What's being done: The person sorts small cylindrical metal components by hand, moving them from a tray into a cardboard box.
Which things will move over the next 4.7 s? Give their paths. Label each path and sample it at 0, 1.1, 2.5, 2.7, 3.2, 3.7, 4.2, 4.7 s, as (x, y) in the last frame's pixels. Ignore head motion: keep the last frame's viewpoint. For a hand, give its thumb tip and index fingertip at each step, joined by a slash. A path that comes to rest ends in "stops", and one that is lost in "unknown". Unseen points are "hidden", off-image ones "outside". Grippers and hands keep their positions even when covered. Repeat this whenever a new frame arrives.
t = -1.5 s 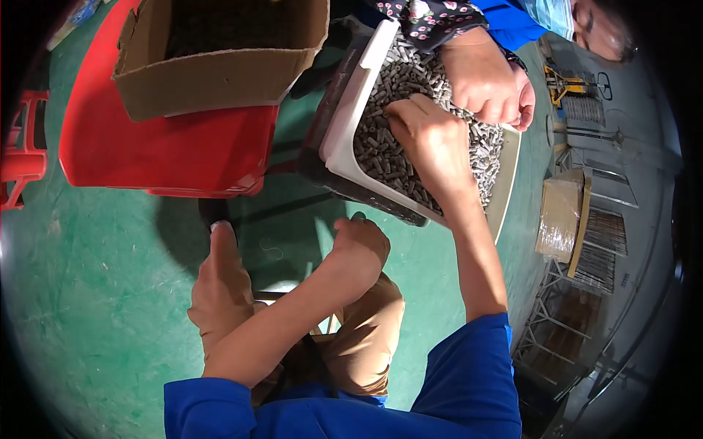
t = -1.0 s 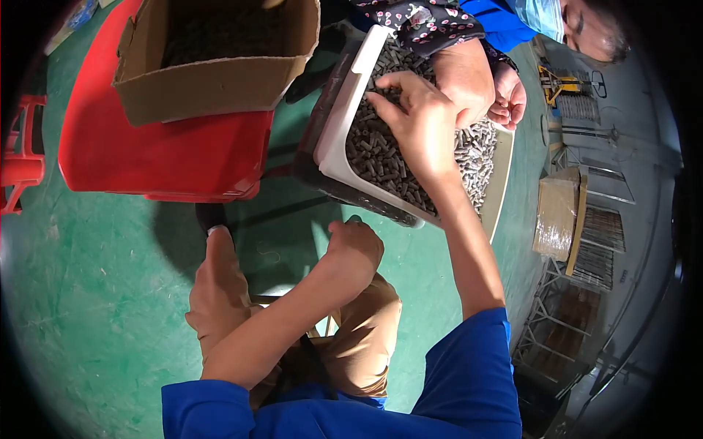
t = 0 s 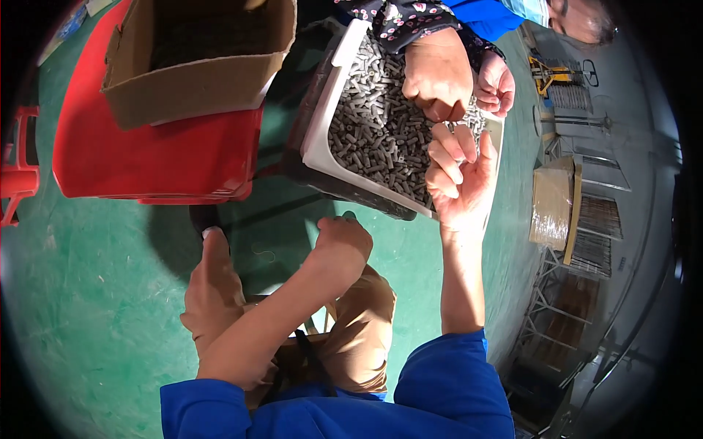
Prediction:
handful of small grey metal cylinders: (450, 128) hidden hidden hidden (494, 191) hidden hidden hidden
left hand: (343, 256)/(347, 245) (342, 260)/(346, 248) (347, 256)/(341, 249) (346, 252)/(339, 243) stops
right hand: (481, 135)/(470, 155) (387, 130)/(382, 117) (481, 150)/(470, 159) (439, 143)/(449, 146) (504, 169)/(492, 174) (434, 180)/(437, 167) (421, 150)/(429, 137) (423, 155)/(431, 153)

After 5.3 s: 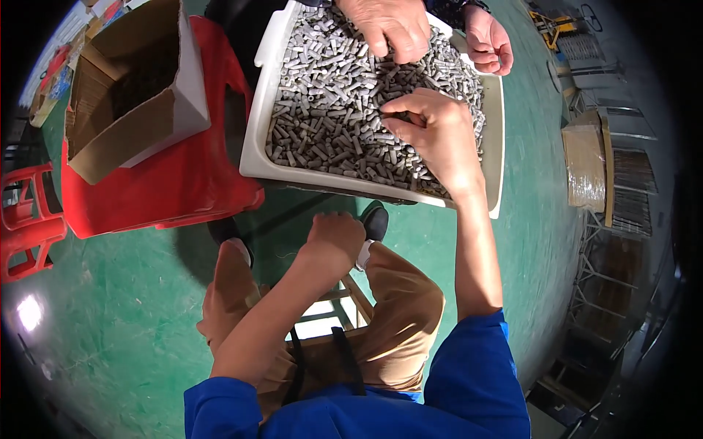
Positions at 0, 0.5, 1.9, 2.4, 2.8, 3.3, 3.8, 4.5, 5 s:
handful of small grey metal cylinders: hidden hidden hidden (298, 259) (298, 274) (311, 263) (317, 256) stops
handful of small grey metal cylinders: hidden hidden hidden hidden hidden hidden (399, 110) (395, 129) (399, 121)
left hand: (351, 241)/(346, 239) (347, 240)/(346, 238) (364, 274)/(360, 265) (360, 89)/(368, 80) (369, 78)/(373, 73) (371, 81)/(367, 75) (400, 124)/(398, 110) (392, 139)/(401, 125) (399, 136)/(396, 131)
right hand: (392, 122)/(393, 108) (419, 89)/(409, 99) (509, 162)/(494, 188) (289, 227)/(292, 257) (294, 242)/(289, 265) (306, 237)/(304, 258) (312, 230)/(310, 251) stops

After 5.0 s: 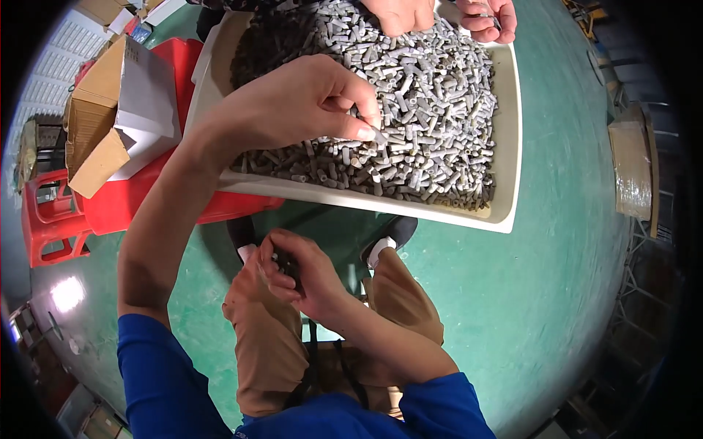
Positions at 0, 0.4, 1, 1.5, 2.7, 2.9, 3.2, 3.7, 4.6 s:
handful of small grey metal cylinders: (358, 114) (401, 85) (334, 135) hidden hidden (404, 159) (405, 96) (413, 160) hidden
left hand: (358, 133)/(358, 127) (379, 83)/(393, 94) (329, 155)/(341, 144) (352, 112)/(368, 97) (392, 184)/(411, 178) (400, 176)/(413, 168) (440, 105)/(433, 104) (401, 164)/(412, 156) (449, 88)/(450, 85)

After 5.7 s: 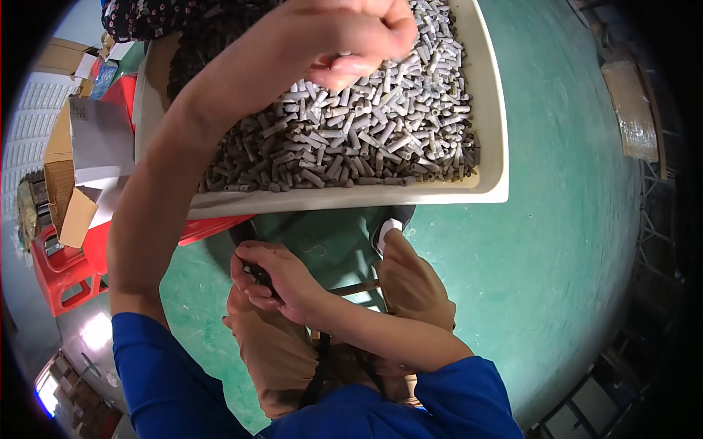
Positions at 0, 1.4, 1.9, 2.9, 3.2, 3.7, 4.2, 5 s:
handful of small grey metal cylinders: (342, 54) (371, 92) (358, 96) (352, 106) (319, 10) (321, 45) (323, 78) hidden
left hand: (400, 65)/(402, 69) (384, 107)/(377, 97) (366, 113)/(384, 107) (357, 108)/(360, 94) (358, 36)/(331, 46) (366, 96)/(364, 83) (347, 86)/(335, 84) (383, 78)/(383, 71)

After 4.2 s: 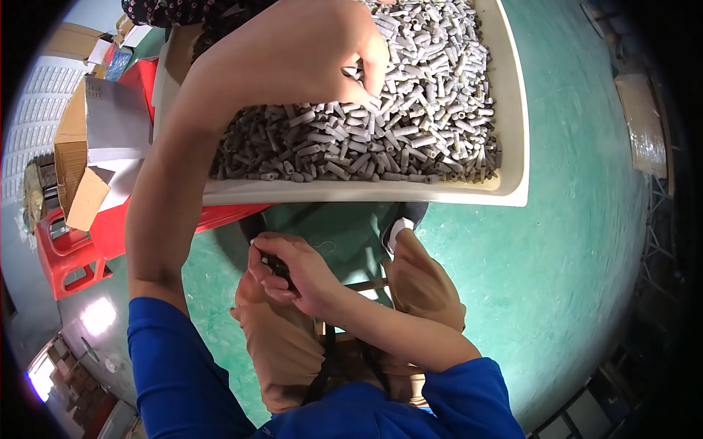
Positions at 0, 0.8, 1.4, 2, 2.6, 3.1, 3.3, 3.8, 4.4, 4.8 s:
handful of small grey metal cylinders: (354, 72) hidden hidden hidden (368, 60) (371, 70) (377, 81) (358, 49) (353, 33) (349, 23)
left hand: (378, 82)/(365, 80) (411, 77)/(411, 70) (417, 46)/(410, 48) (420, 40)/(415, 42) (380, 89)/(382, 74) (389, 101)/(380, 84) (390, 98)/(387, 79) (420, 35)/(422, 56) (401, 72)/(398, 62) outside/(361, 32)

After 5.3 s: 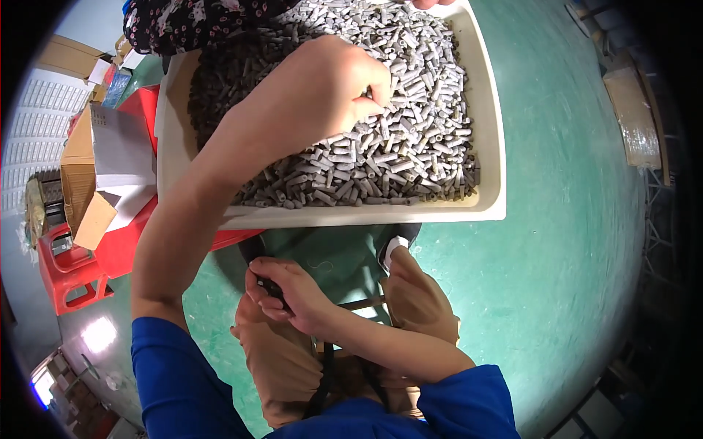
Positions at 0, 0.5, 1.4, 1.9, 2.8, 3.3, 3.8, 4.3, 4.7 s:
handful of small grey metal cylinders: (368, 93) (341, 56) (357, 62) (363, 65) (358, 65) hidden hidden hidden (376, 51)
left hand: (369, 107)/(373, 94) (376, 22)/(381, 63) (391, 104)/(403, 92) (409, 90)/(406, 90) (394, 90)/(390, 90) (401, 113)/(400, 104) (424, 113)/(434, 100) (425, 110)/(428, 102) (407, 34)/(403, 60)
right hand: (255, 263)/(257, 289) (255, 265)/(256, 289) (255, 266)/(254, 290) (253, 267)/(253, 292) (254, 271)/(252, 294) (251, 269)/(253, 295) (246, 273)/(244, 295) (244, 274)/(241, 297) (250, 276)/(250, 301)

